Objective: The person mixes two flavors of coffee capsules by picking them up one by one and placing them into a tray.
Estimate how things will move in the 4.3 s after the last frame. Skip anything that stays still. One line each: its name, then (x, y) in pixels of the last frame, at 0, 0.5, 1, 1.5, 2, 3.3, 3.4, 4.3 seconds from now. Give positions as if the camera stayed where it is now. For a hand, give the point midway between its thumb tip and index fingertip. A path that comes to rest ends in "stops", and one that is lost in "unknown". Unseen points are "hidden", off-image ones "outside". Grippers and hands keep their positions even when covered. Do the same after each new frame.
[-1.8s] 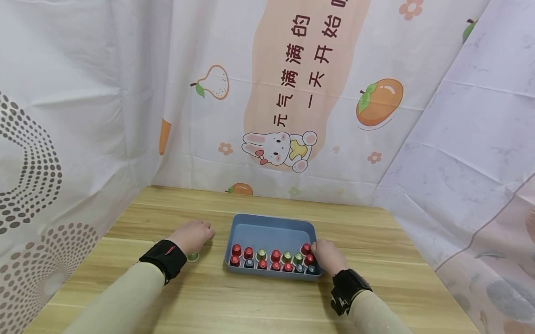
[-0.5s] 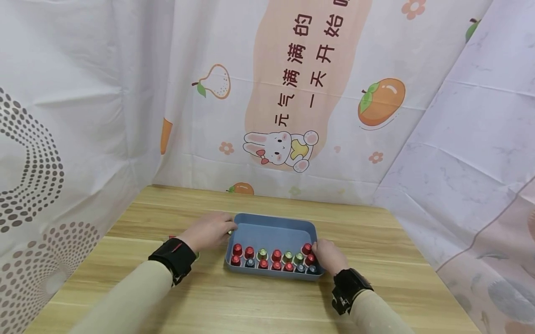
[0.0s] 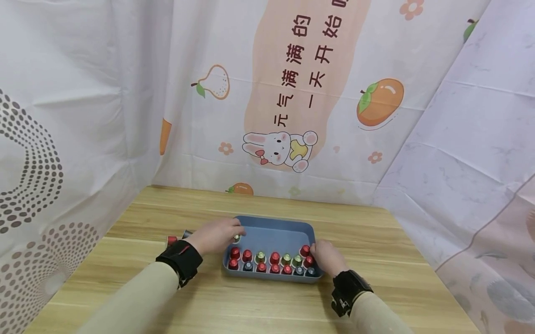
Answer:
green coffee capsule: (193, 256) (193, 256) (193, 256) (193, 256) (193, 256) (202, 251) (204, 250) (234, 237)
left hand: (244, 241) (243, 243) (242, 248) (237, 241) (217, 242) (204, 248) (207, 247) (240, 240)

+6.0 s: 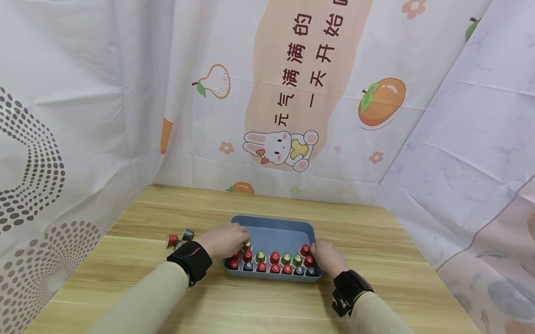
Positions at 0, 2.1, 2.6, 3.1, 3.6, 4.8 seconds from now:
dark blue coffee capsule: (188, 235) hidden (214, 225) (232, 227) (242, 234) (253, 246)

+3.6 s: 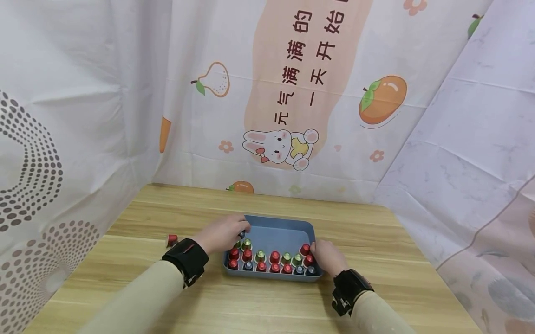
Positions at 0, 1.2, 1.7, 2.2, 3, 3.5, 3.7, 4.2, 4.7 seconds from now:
dark blue coffee capsule: (242, 234) (253, 245) (253, 249) stops
left hand: (248, 238) (259, 248) (259, 251) (257, 254) (243, 244) (215, 235) (202, 236) (186, 238) (181, 239)

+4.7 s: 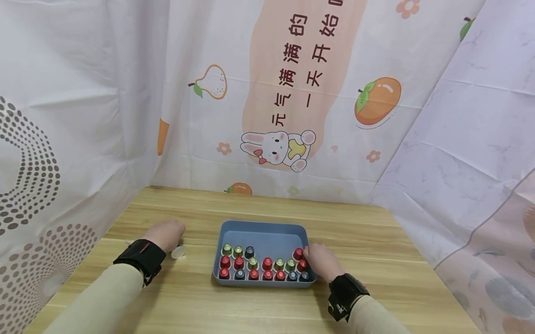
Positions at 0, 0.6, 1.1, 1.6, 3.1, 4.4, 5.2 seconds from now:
red coffee capsule: hidden hidden (202, 228) (219, 226) (231, 239) stops
left hand: (180, 240) (182, 240) (203, 232) (223, 230) (233, 242) (201, 241) (194, 247)

